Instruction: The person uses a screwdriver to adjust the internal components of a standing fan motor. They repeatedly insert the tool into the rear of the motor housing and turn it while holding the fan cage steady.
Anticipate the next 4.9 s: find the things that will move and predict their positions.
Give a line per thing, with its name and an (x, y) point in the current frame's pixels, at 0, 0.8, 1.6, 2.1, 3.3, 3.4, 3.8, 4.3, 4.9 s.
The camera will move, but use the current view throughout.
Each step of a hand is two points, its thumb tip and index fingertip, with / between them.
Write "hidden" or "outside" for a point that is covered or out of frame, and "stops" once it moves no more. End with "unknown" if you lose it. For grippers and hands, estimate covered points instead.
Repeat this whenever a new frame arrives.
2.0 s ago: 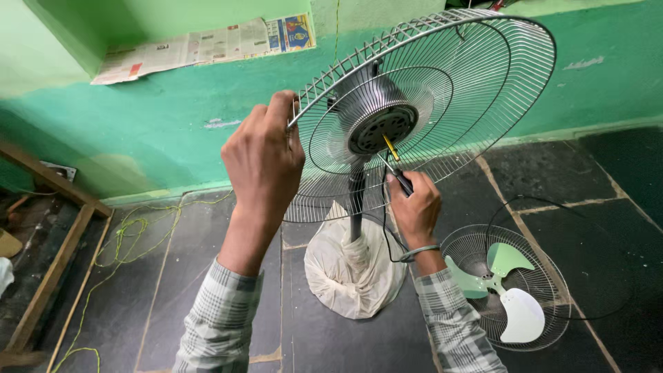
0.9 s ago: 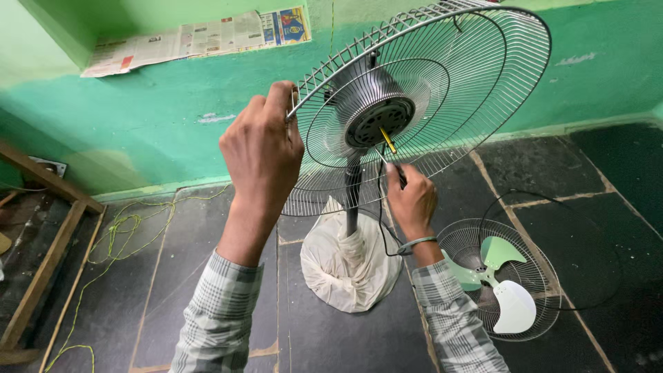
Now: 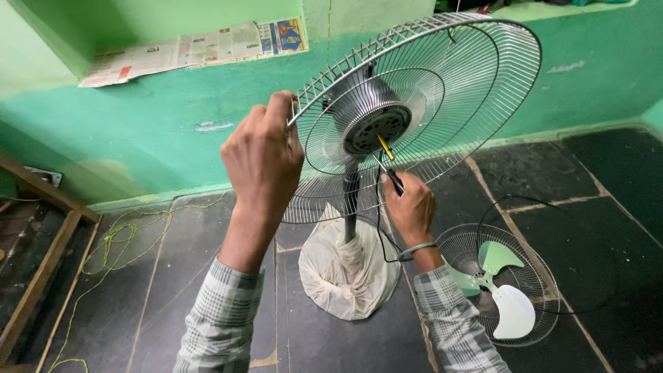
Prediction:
black-handled screwdriver: (391, 175) (392, 175) (387, 174) (391, 177) (371, 181) (369, 179) (366, 180) (365, 178) (370, 172)
right hand: (386, 177)/(393, 181) (382, 178)/(395, 176) (381, 174)/(388, 172) (387, 170)/(381, 175) (377, 180)/(365, 175) (374, 177)/(361, 173) (370, 174)/(358, 171) (369, 173)/(358, 171) (368, 178)/(377, 170)

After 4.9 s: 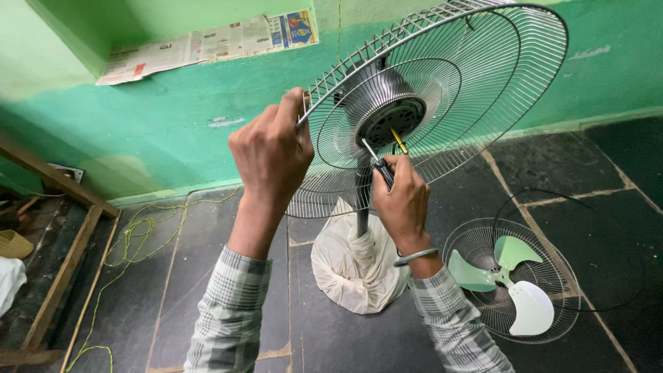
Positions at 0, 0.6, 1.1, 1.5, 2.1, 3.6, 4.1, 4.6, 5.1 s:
right hand: (378, 171)/(387, 162) (375, 167)/(392, 161) (378, 162)/(390, 162) (372, 165)/(380, 168) (374, 160)/(384, 167) (368, 169)/(378, 165) (376, 164)/(369, 172) stops

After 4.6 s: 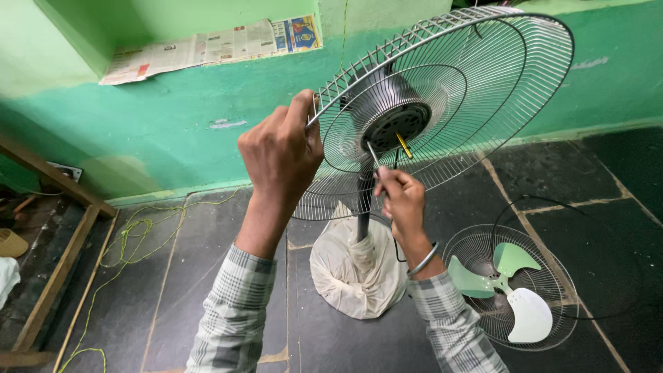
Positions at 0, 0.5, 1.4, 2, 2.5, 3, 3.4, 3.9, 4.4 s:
black-handled screwdriver: (382, 171) (383, 172) (381, 171) (394, 184) (390, 191) (381, 182) (378, 176) stops
left hand: (312, 106)/(309, 96) (311, 110)/(311, 95) (312, 107)/(310, 97) (314, 107)/(311, 98) (326, 173)/(314, 157) (384, 205)/(388, 201) (381, 192)/(386, 187) (380, 190)/(387, 189) (384, 184)/(379, 185)
right hand: (384, 171)/(378, 178) (386, 170)/(381, 176) (376, 174)/(383, 170) (393, 157)/(376, 165) (389, 173)/(374, 172) (382, 174)/(363, 165) (392, 195)/(373, 164) (391, 201)/(380, 171) (382, 207)/(394, 188)

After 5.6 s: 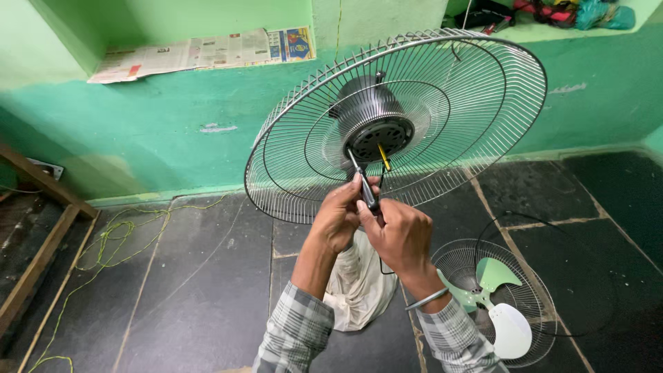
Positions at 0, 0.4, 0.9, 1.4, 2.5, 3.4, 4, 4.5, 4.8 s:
left hand: (356, 180)/(373, 182) (360, 174)/(367, 185) (358, 181)/(363, 187) (357, 180)/(364, 187) (358, 185)/(373, 184) (359, 184)/(371, 184) (368, 180)/(358, 193) (366, 184)/(376, 186) (369, 188)/(369, 196)
right hand: (362, 204)/(381, 221) (362, 207)/(378, 212) (356, 212)/(373, 212) (360, 207)/(375, 209) (369, 198)/(379, 210) (364, 201)/(381, 214) (364, 207)/(378, 204) (369, 199)/(382, 212) (369, 210)/(387, 203)

